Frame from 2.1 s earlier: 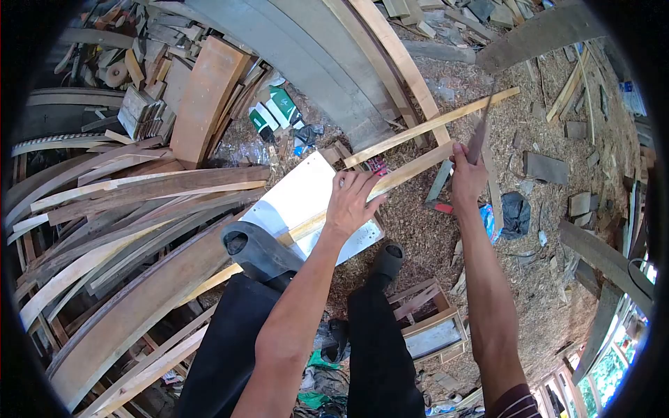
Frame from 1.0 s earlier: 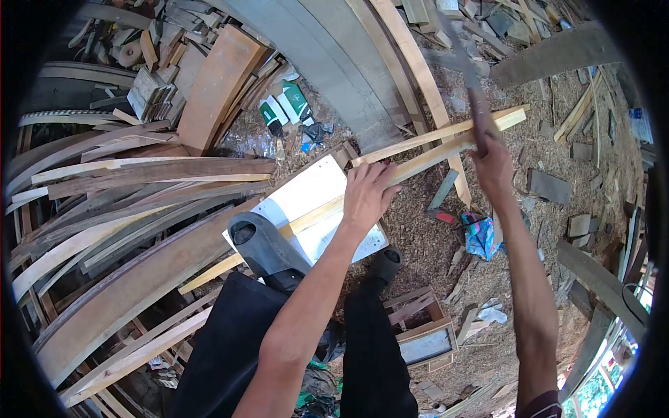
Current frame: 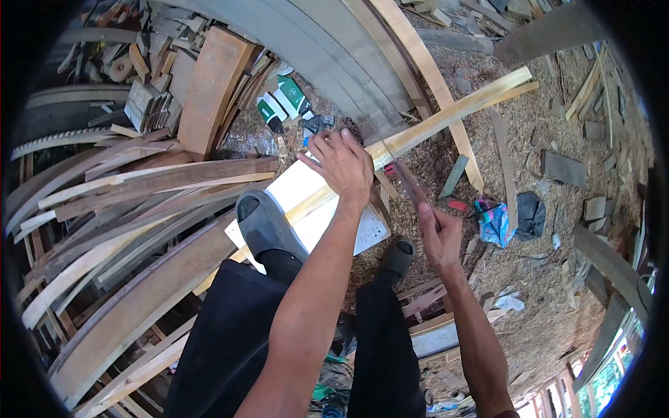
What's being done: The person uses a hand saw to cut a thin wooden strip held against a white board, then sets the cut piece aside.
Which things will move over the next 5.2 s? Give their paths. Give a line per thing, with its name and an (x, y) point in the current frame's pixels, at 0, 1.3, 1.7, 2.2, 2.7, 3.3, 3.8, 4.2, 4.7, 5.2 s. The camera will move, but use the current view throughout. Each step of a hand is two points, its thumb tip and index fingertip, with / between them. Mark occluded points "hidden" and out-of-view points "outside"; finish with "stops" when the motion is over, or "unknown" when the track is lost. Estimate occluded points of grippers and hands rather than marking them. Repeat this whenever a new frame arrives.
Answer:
hand saw with wooden handle: (406, 180) (398, 193) stops
left hand: (343, 135)/(336, 137) (370, 161)/(370, 157) stops
right hand: (422, 205)/(425, 225) (422, 244)/(426, 257) (423, 252)/(428, 265) (427, 254)/(430, 263) (425, 254)/(431, 266) (421, 250)/(425, 260) (423, 247)/(426, 257) (431, 253)/(431, 264) (424, 253)/(428, 260) (423, 250)/(426, 258)

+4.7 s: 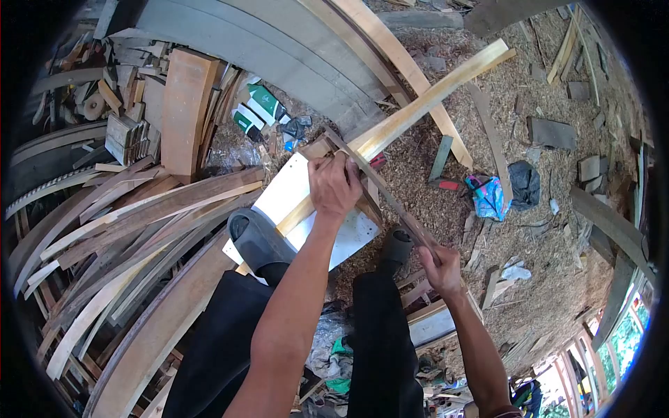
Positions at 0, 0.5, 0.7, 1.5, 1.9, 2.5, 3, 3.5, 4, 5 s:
hand saw with wooden handle: (386, 194) (385, 194) (370, 175) (384, 191) (372, 175) (384, 192) (373, 177) (350, 155) (322, 174) (317, 182)
long pale wooden strip: (310, 205) (311, 204) (311, 205) (311, 205) (311, 205) (311, 205) (310, 204) (308, 206) (277, 210) (273, 197)
left hand: (350, 158)/(346, 160) (349, 162)/(348, 156) (351, 162)/(347, 161) (351, 159)/(346, 164) (350, 158)/(346, 163) (351, 158)/(348, 162) (348, 159)/(346, 157) (350, 166)/(345, 159) (290, 158)/(279, 147) (280, 146)/(288, 158)
right hand: (417, 246)/(422, 251) (415, 243)/(420, 250) (402, 223)/(408, 231) (414, 241)/(418, 248) (402, 225)/(406, 228) (415, 242)/(419, 248) (399, 219)/(404, 225) (377, 200)/(387, 216) (339, 195)/(353, 211) (341, 221)/(359, 240)

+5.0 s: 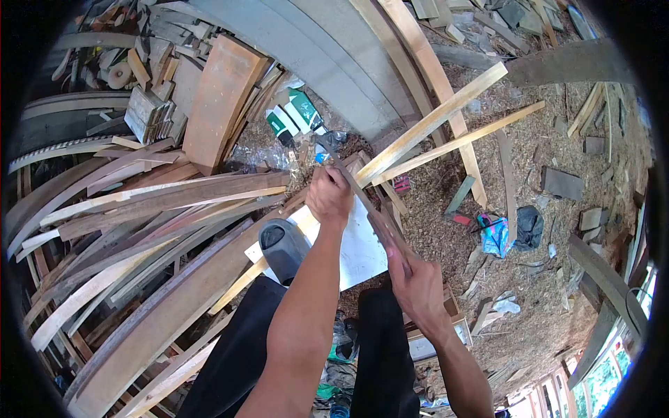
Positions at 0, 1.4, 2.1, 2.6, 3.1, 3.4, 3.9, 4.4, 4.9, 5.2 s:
hand saw with wooden handle: (371, 214) (357, 192) (379, 223) (398, 240) (356, 190) (390, 234) (378, 219) (344, 168) (389, 234) (352, 179)
right hand: (390, 254)/(399, 271) (374, 221)/(380, 226) (392, 265)/(403, 267) (421, 288)/(432, 304) (374, 227)/(383, 239) (413, 281)/(420, 289) (399, 274)/(407, 285) (359, 207)/(370, 217) (401, 278)/(413, 298) (365, 212)/(378, 235)

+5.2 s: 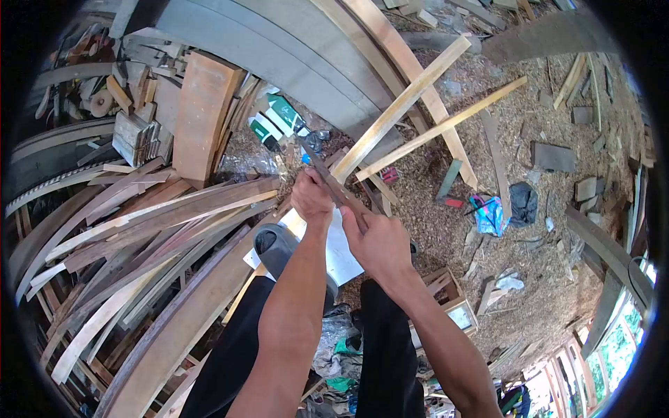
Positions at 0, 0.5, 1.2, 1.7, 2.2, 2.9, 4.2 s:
hand saw with wooden handle: (331, 183) (336, 192) (328, 183) (331, 184) (366, 231) (341, 196) (343, 202)
right hand: (347, 213)/(363, 233) (353, 227)/(368, 244) (348, 213)/(363, 231) (350, 222)/(362, 236) (386, 276)/(396, 289) (360, 243)/(371, 255) (357, 245)/(373, 263)

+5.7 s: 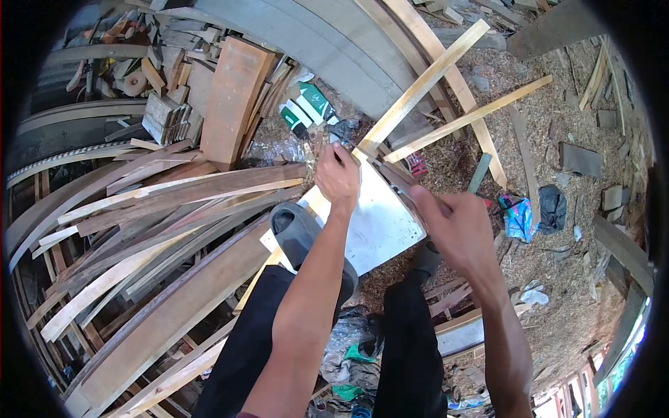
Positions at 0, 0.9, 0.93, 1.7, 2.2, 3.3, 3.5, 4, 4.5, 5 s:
hand saw with wooden handle: (389, 178) (407, 181) (406, 180) (392, 165) (393, 162) (396, 161) (400, 167) (408, 169) (410, 172) (363, 128)
long pale wooden strip: (321, 202) (329, 186) (328, 186) (328, 183) (329, 184) (327, 183) stops
left hand: (334, 144)/(337, 153) (341, 125)/(345, 141) (342, 125)/(347, 141) (344, 127)/(347, 145) (342, 128)/(345, 145) (344, 126)/(350, 145) (343, 125)/(350, 143) (344, 125)/(349, 143) (342, 127)/(348, 144) (346, 124)/(353, 140)
right hand: (417, 192)/(434, 221) (431, 215)/(436, 233) (431, 212)/(438, 233) (425, 216)/(439, 229) (423, 200)/(437, 220) (421, 194)/(435, 212) (424, 200)/(436, 218) (432, 199)/(447, 225) (441, 211)/(447, 234) (389, 156)/(408, 185)

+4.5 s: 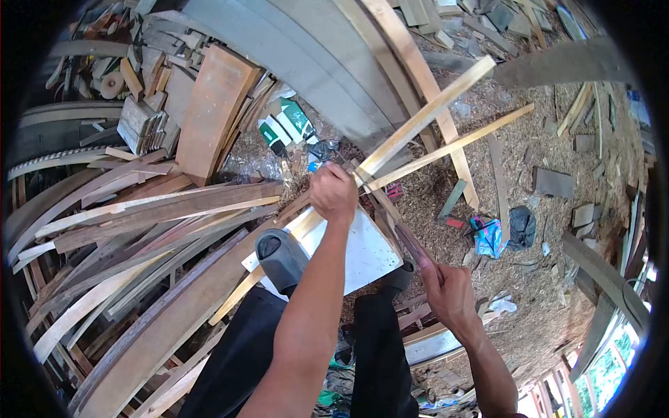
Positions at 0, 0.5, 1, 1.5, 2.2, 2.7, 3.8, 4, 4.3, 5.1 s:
hand saw with wooden handle: (397, 220) (354, 173) (377, 200) (383, 206) (379, 204) (389, 210) (483, 139) (490, 125) (393, 133) (353, 148)
long pale wooden strip: (311, 217) (309, 216) (310, 219) (310, 219) (308, 219) (301, 225) (331, 247) (342, 233) (360, 228) (369, 211)
left hand: (329, 162)/(333, 177) (333, 159)/(338, 173) (332, 163)/(336, 178) (330, 160)/(334, 174) (328, 160)/(333, 175) (329, 159)/(333, 175) (349, 248)/(343, 232) (366, 233)/(359, 216) (398, 214)/(389, 191) (363, 215)/(338, 202)
right hand: (424, 260)/(427, 276) (379, 206)/(393, 229) (402, 229)/(416, 249) (408, 245)/(420, 268) (401, 237)/(415, 259) (406, 242)/(413, 247) (465, 173)/(469, 167) (478, 186)/(484, 180) (431, 204)/(444, 206) (412, 201)/(409, 200)

